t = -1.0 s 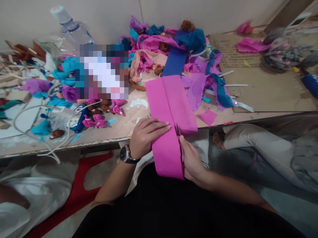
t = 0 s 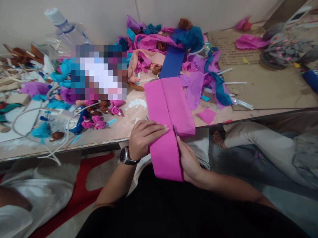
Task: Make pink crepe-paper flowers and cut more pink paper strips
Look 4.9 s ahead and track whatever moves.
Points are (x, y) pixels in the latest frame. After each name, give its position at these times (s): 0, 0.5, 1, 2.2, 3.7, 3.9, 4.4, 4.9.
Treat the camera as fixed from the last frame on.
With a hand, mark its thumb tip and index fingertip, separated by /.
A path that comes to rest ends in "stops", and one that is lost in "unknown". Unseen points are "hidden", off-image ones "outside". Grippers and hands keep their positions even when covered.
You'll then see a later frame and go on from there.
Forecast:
folded pink crepe paper: (168, 125) (169, 126) (169, 128) (169, 130) (168, 134) stops
left hand: (160, 134)/(169, 129) (159, 136)/(168, 131) (161, 139)/(171, 133) (159, 133)/(168, 127) (160, 141)/(170, 136) (160, 141)/(171, 136) (161, 135)/(170, 130) (162, 137)/(170, 133)
right hand: (177, 135)/(167, 137) (177, 136)/(169, 139) (176, 133)/(169, 137) (176, 138)/(169, 141) (174, 134)/(168, 139) (173, 134)/(167, 139) (178, 135)/(176, 150) (176, 135)/(173, 143)

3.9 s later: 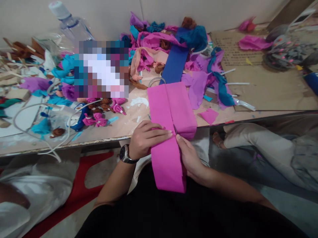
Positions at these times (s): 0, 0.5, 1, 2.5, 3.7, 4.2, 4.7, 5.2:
pink-handled scissors: (176, 134) (180, 142) (179, 142) (178, 142) (178, 145) (178, 139) (179, 141) (178, 144)
right hand: (175, 133)/(169, 138) (180, 134)/(178, 149) (178, 134)/(174, 142) (178, 137)/(172, 143) (178, 140)/(171, 146) (178, 133)/(169, 137) (178, 135)/(172, 141) (178, 138)/(170, 142)

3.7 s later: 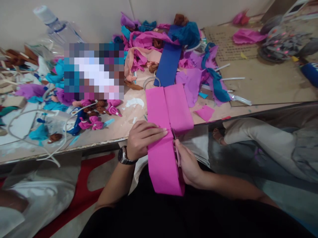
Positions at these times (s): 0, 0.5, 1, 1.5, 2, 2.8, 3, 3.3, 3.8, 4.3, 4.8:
folded pink crepe paper: (167, 135) (167, 137) (167, 137) (167, 137) (167, 137) (168, 140) (168, 142) (166, 143) stops
pink-handled scissors: (175, 143) (174, 138) (175, 140) (175, 143) (177, 143) (177, 134) (177, 133) (175, 133) (174, 132) (175, 132) (175, 136)
right hand: (174, 139)/(168, 145) (174, 132)/(166, 137) (174, 134)/(169, 141) (174, 137)/(167, 141) (175, 137)/(171, 147) (176, 130)/(169, 134) (176, 131)/(168, 133) (175, 130)/(167, 134) (174, 131)/(167, 133) (174, 131)/(167, 132) (176, 135)/(166, 137)

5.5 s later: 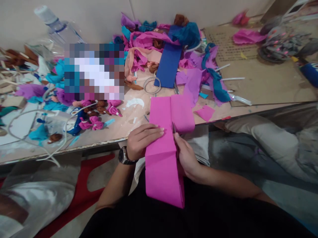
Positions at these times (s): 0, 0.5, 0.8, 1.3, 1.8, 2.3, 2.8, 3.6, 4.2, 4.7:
folded pink crepe paper: (165, 146) (165, 146) (164, 146) (165, 147) (166, 146) (171, 130) (174, 59) (168, 123) stops
pink-handled scissors: (174, 133) (175, 137) (173, 134) (173, 134) (178, 135) (183, 103) (181, 116) (178, 132) stops
left hand: (157, 139)/(166, 132) (156, 139)/(165, 131) (155, 140)/(164, 132) (155, 139)/(163, 132) (157, 132)/(168, 125) (160, 116)/(170, 104) (150, 79)/(167, 57) (157, 134)/(166, 125) stops
right hand: (174, 131)/(169, 140) (176, 135)/(171, 146) (173, 132)/(171, 145) (174, 130)/(165, 139) (178, 130)/(175, 142) (183, 103)/(172, 109) unknown

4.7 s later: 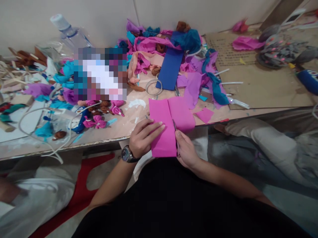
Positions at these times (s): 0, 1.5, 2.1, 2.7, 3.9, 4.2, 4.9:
folded pink crepe paper: (167, 125) (163, 129) (160, 129) (159, 130) (161, 128) (162, 128) (162, 133)
pink-handled scissors: (176, 134) (172, 150) (165, 149) (163, 154) (169, 136) (170, 134) (170, 139)
left hand: (156, 134)/(165, 127) (160, 137)/(167, 122) (155, 132)/(161, 116) (157, 132)/(162, 114) (154, 133)/(165, 125) (146, 129)/(151, 117) (160, 132)/(160, 119)
right hand: (175, 130)/(171, 135) (171, 141)/(167, 148) (166, 145)/(157, 147) (166, 148)/(153, 154) (169, 137)/(161, 135) (170, 136)/(161, 134) (170, 143)/(162, 141)

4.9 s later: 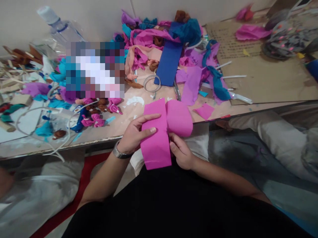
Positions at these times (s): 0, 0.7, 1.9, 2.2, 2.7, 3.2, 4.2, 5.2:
pink-handled scissors: (169, 137) (167, 140) (166, 137) (166, 136) (166, 136) (165, 136) (165, 133) (166, 131)
left hand: (158, 129)/(158, 116) (157, 134)/(155, 108) (155, 136)/(152, 107) (155, 136)/(150, 107) (156, 137)/(149, 107) (155, 138)/(149, 107) (155, 139)/(150, 108) (156, 141)/(152, 110)
right hand: (169, 141)/(161, 139) (168, 142)/(159, 140) (167, 138)/(157, 137) (167, 138)/(157, 136) (165, 137)/(158, 139) (166, 137)/(159, 133) (165, 134)/(156, 132) (166, 132)/(158, 130)

